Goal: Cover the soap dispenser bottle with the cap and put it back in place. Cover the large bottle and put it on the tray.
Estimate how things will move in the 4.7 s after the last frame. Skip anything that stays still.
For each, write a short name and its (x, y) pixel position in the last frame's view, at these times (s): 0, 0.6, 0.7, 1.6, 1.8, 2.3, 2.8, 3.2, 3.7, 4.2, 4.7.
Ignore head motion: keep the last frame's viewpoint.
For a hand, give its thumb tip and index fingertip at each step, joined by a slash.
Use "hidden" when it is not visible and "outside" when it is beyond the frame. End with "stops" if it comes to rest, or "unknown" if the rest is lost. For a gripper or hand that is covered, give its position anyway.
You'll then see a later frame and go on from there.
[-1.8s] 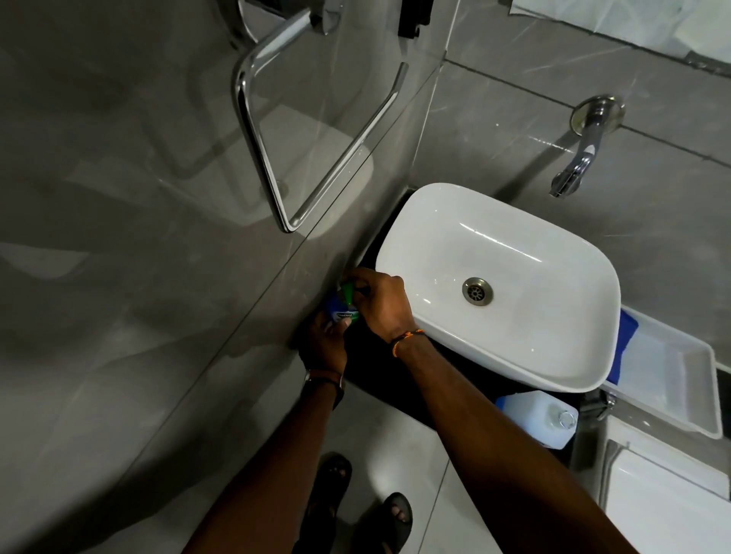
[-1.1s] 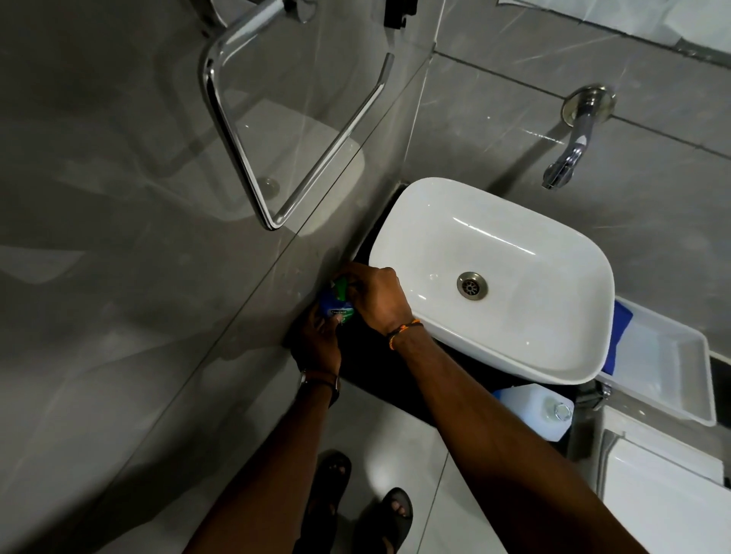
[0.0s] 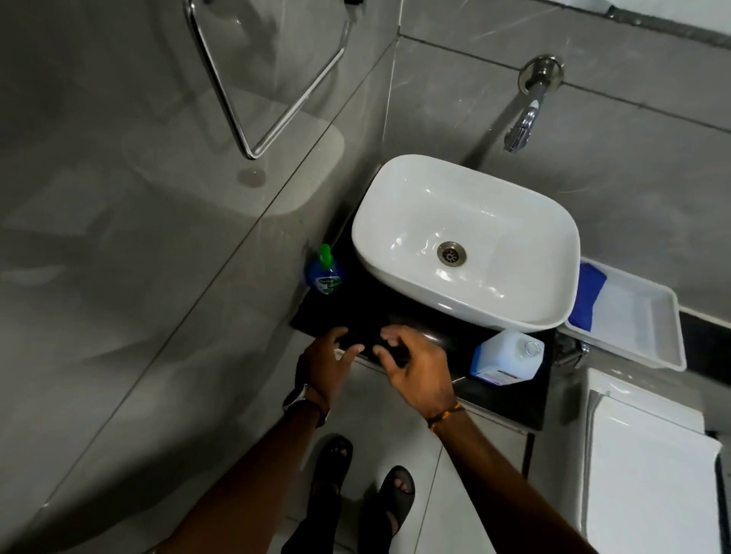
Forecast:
small white bottle cap: hidden (437, 357) (437, 357) (534, 348) (528, 346) (530, 343) (525, 339) stops
left hand: (361, 347)/(347, 331) (435, 381)/(432, 339) (445, 378)/(444, 341) (541, 362)/(537, 339) (537, 362)/(522, 345) (525, 355)/(534, 341) (536, 349)/(526, 335) (533, 348)/(520, 333) (526, 348)/(527, 331) (535, 348)/(529, 325) (527, 346)/(532, 331)
right hand: (378, 348)/(382, 333) (506, 419)/(539, 397) (505, 407)/(544, 375) (500, 380)/(526, 346) (498, 379)/(525, 345) (499, 373)/(525, 341) (497, 369)/(522, 336) stops

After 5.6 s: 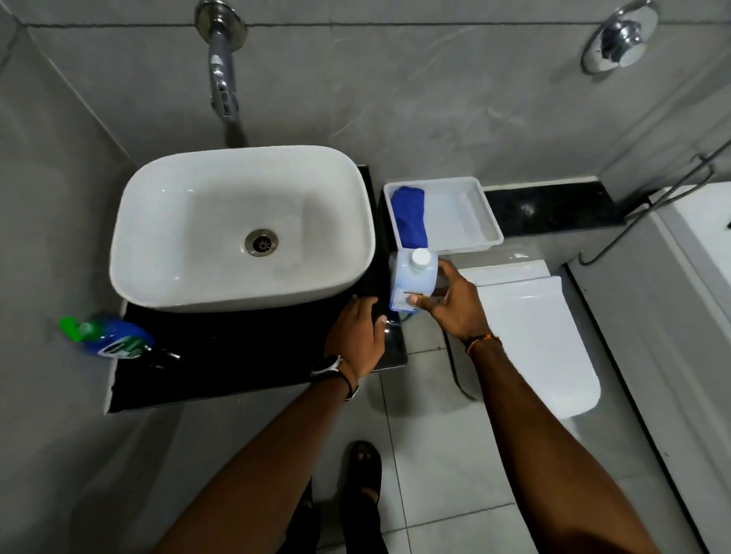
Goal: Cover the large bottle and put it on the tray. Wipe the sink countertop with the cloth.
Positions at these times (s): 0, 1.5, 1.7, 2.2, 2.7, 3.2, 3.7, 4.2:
large translucent bottle of blue liquid: (413, 281) (462, 194) (463, 188) stops
small white bottle cap: (420, 258) (473, 171) (473, 164) (476, 157) stops
blue cloth: (409, 215) (409, 215) (409, 215) (409, 215) (409, 215) (409, 210) (395, 252) (378, 311)
left hand: (381, 317)/(373, 299) (399, 323)/(381, 292) (402, 320)/(382, 291) (400, 321)/(381, 292) (401, 322)/(381, 293) (401, 324)/(381, 294) (402, 324)/(372, 296) (346, 383)/(308, 341)
right hand: (410, 300)/(427, 263) (463, 202)/(475, 183) (463, 195)/(475, 177) (461, 193)/(479, 187) (396, 225)/(397, 201) (403, 224)/(404, 198) (394, 261)/(391, 230) (359, 348)/(366, 315)

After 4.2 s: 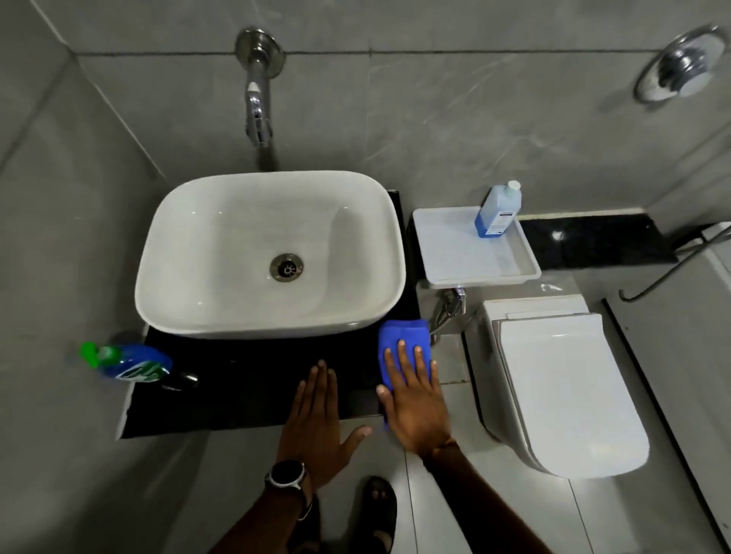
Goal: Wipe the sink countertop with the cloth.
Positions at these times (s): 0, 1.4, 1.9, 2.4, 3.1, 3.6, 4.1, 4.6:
blue cloth: (404, 348) (222, 387) (187, 410) (192, 399) (366, 351) (368, 349) (421, 327) (463, 257)
left hand: (367, 427)/(329, 376) (193, 463)/(156, 433) (167, 486)/(131, 455) (171, 481)/(143, 453) (256, 463)/(218, 413) (324, 450)/(296, 393) (409, 412)/(382, 363) (438, 374)/(411, 332)
right hand: (383, 388)/(392, 351) (216, 438)/(205, 400) (190, 464)/(175, 433) (189, 448)/(179, 420) (348, 379)/(353, 340) (361, 384)/(353, 353) (431, 350)/(420, 321) (468, 278)/(466, 251)

